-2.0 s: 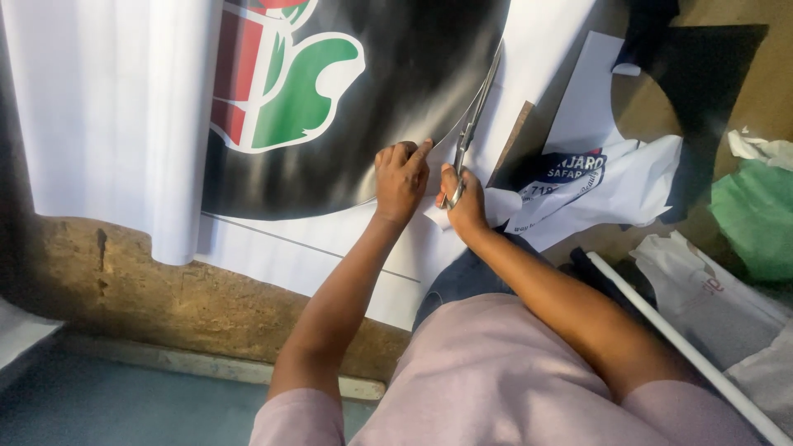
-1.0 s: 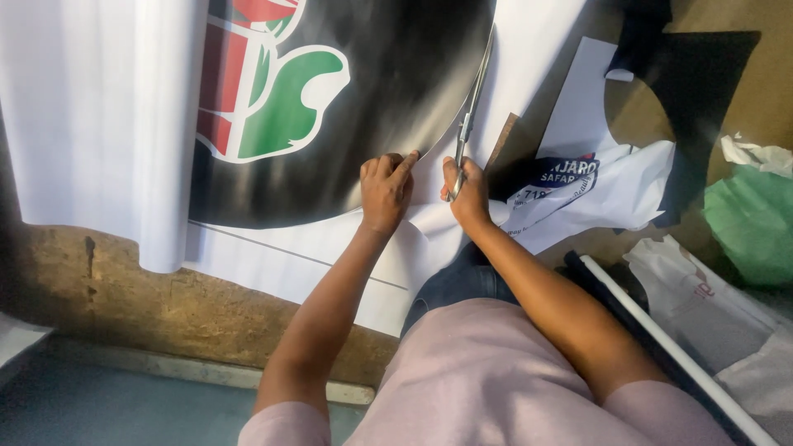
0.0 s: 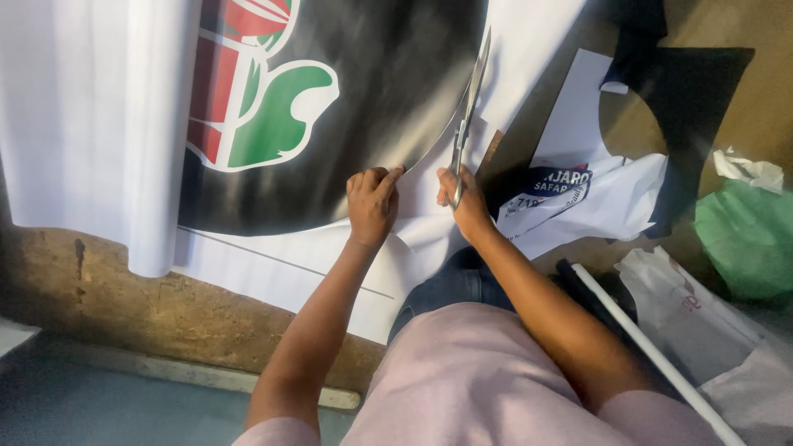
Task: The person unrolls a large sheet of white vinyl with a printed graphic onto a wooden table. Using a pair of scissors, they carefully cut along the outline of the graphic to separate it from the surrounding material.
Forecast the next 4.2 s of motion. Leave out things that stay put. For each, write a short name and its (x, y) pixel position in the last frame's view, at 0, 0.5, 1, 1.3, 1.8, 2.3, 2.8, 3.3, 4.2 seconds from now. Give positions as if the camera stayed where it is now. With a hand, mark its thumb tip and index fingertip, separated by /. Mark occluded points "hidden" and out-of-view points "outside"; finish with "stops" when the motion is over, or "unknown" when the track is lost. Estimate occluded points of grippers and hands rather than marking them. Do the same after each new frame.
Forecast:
large metal scissors: (463, 130) (473, 157) (468, 106) (469, 106) (471, 109) (481, 89) (492, 63) (495, 44) outside
white vinyl sheet with black circle and fist graphic: (291, 134) (293, 135) (294, 138) (295, 138) (295, 135) (305, 134) (322, 111) (326, 95) (330, 84)
left hand: (391, 185)/(401, 171) (386, 183)/(397, 171) (389, 188)/(400, 177) (391, 188)/(401, 176) (394, 187)/(401, 175) (400, 184)/(402, 174) (390, 107)/(358, 102) (395, 99)/(356, 101) (400, 97)/(357, 102)
right hand: (439, 174)/(442, 192) (459, 202)/(459, 218) (447, 145)/(451, 164) (448, 147)/(451, 166) (453, 149)/(457, 167) (465, 125)/(468, 142) (477, 110)/(481, 127) (487, 97)/(495, 118) (501, 51)/(508, 71)

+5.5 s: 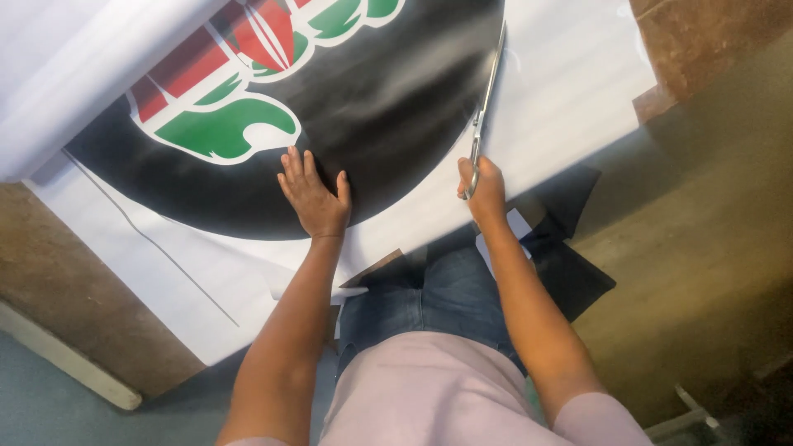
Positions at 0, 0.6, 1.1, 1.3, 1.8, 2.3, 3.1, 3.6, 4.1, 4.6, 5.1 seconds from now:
large metal scissors: (480, 125) (488, 103) (491, 91) (497, 69) (504, 56) (508, 31) outside outside outside outside outside
white vinyl sheet with black circle and fist graphic: (304, 121) (307, 107) (310, 103) (310, 100) (310, 95) (309, 92) (311, 90) stops
left hand: (342, 171)/(306, 152) (362, 94)/(326, 82) (382, 67)/(335, 63) (382, 65)/(334, 63) (383, 65)/(336, 61) (384, 65)/(336, 62) (387, 65)/(338, 60) stops
right hand: (460, 161)/(462, 178) (475, 147)/(476, 162) (478, 132)/(480, 148) (483, 114)/(487, 129) (494, 101)/(497, 116) (502, 82)/(506, 99) (517, 41)/(523, 60) (522, 21)/(530, 40) (527, 0)/(537, 20) outside/(545, 8) outside/(551, 10)

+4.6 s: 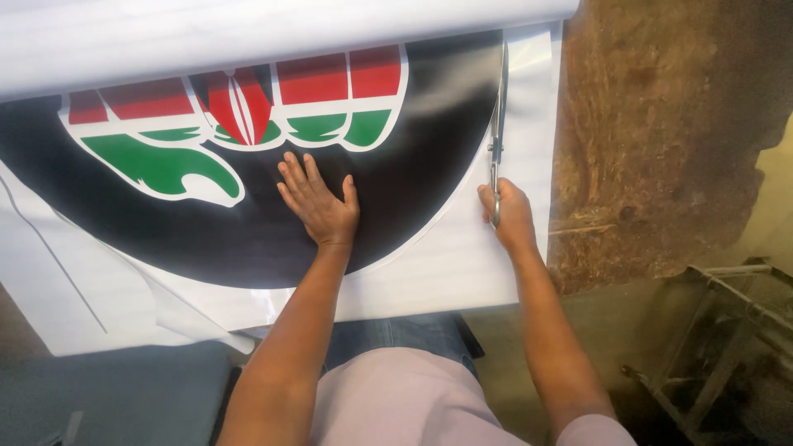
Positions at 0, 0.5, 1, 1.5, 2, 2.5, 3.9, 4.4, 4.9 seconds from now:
large metal scissors: (497, 146) (499, 147) (501, 146) (502, 147) (499, 160) (498, 181) (504, 263) (504, 269) (500, 271)
white vinyl sheet with black circle and fist graphic: (265, 167) (265, 167) (262, 169) (279, 183) (286, 191) (282, 214) hidden (275, 235) (292, 223)
left hand: (347, 175)/(305, 155) (349, 176)/(306, 155) (350, 175)/(307, 155) (358, 199)/(325, 174) (316, 281)/(317, 260) (311, 286)/(312, 286) unknown
right hand: (481, 186)/(484, 205) (486, 186)/(490, 204) (488, 187)/(493, 203) (494, 189)/(496, 207) (489, 195)/(492, 209) (486, 212)/(493, 226) (475, 289)/(493, 303) (478, 286)/(495, 300) (471, 285)/(493, 299)

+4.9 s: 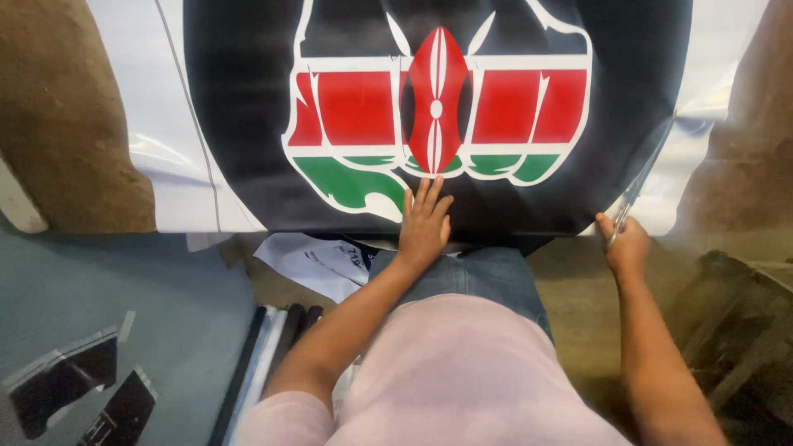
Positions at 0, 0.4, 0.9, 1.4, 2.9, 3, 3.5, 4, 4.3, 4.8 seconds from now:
large metal scissors: (629, 199) (645, 187) (652, 172) (646, 186) (662, 154) (666, 155) (675, 133) (680, 113) (685, 101) (688, 91)
white vinyl sheet with black circle and fist graphic: (434, 114) (441, 120) (468, 132) hidden (471, 114) (472, 115) (474, 112) (477, 107) stops
left hand: (447, 216)/(452, 197) (508, 158)/(502, 131) (572, 56)/(558, 33) unknown
right hand: (594, 212)/(611, 231) (615, 219)/(619, 233) (632, 213)/(640, 231) (630, 217)/(639, 234) (650, 189)/(658, 204) (654, 187)/(661, 202) (664, 171)/(677, 185) (673, 149)/(682, 162) (675, 141)/(686, 154) (682, 129)/(700, 141)

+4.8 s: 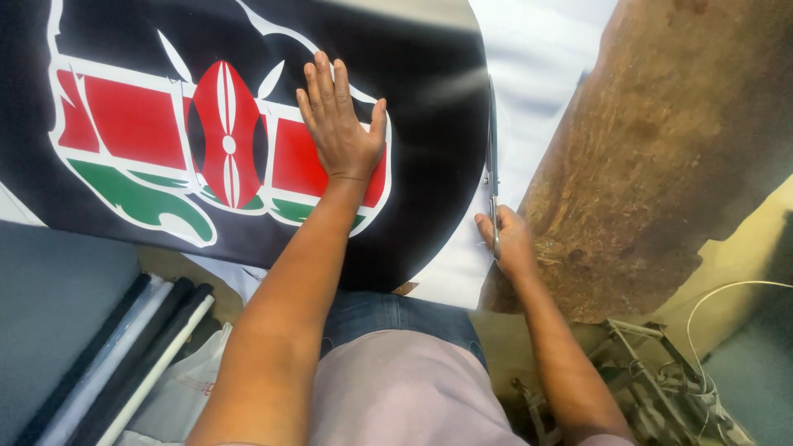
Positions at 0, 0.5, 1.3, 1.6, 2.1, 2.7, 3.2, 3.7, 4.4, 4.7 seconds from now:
large metal scissors: (493, 180) (498, 160) (506, 139) (506, 121) (517, 117) (517, 88) (511, 57) (513, 49) (504, 16) outside
white vinyl sheet with black circle and fist graphic: (260, 145) (261, 143) (266, 138) (266, 136) (268, 137) (269, 133) (270, 130) (272, 129) stops
right hand: (480, 215)/(493, 230) (488, 200)/(504, 215) (497, 179)/(515, 195) (499, 164)/(519, 179) (514, 162)/(534, 175) (518, 132)/(538, 146) (508, 107)/(536, 124) (509, 96)/(539, 110) (505, 66)/(539, 79) (491, 39)/(530, 50)

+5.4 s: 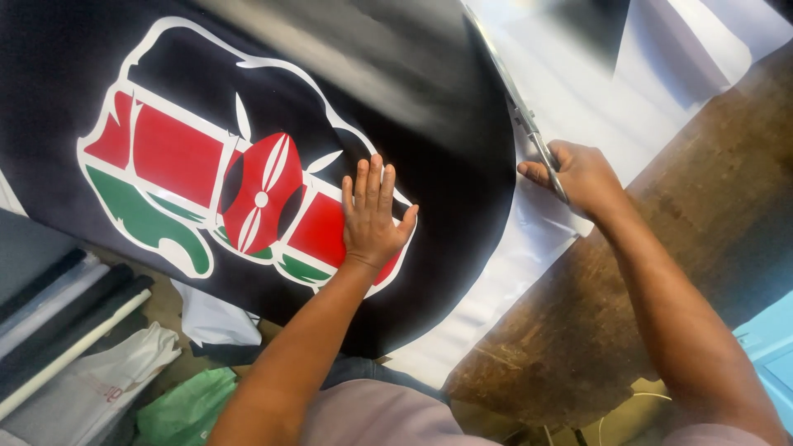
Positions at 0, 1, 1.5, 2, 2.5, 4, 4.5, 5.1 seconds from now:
large metal scissors: (525, 119) (535, 278) (369, 388) (240, 398) (173, 411) (39, 225) (50, 206) (38, 205)
white vinyl sheet with black circle and fist graphic: (301, 186) (298, 181) (271, 193) (271, 193) (271, 193) (265, 191) (248, 185) (228, 187)
left hand: (415, 205)/(393, 167) (418, 199)/(389, 163) (296, 243)/(314, 231) (60, 271)/(61, 267) (19, 211)/(25, 193) outside outside outside
right hand: (517, 168)/(547, 180) (519, 313)/(534, 330) (336, 411)/(334, 424) (231, 439)/(245, 444) (155, 438)/(166, 443) (17, 263)/(37, 265) (28, 241)/(42, 251) (9, 240)/(25, 255)

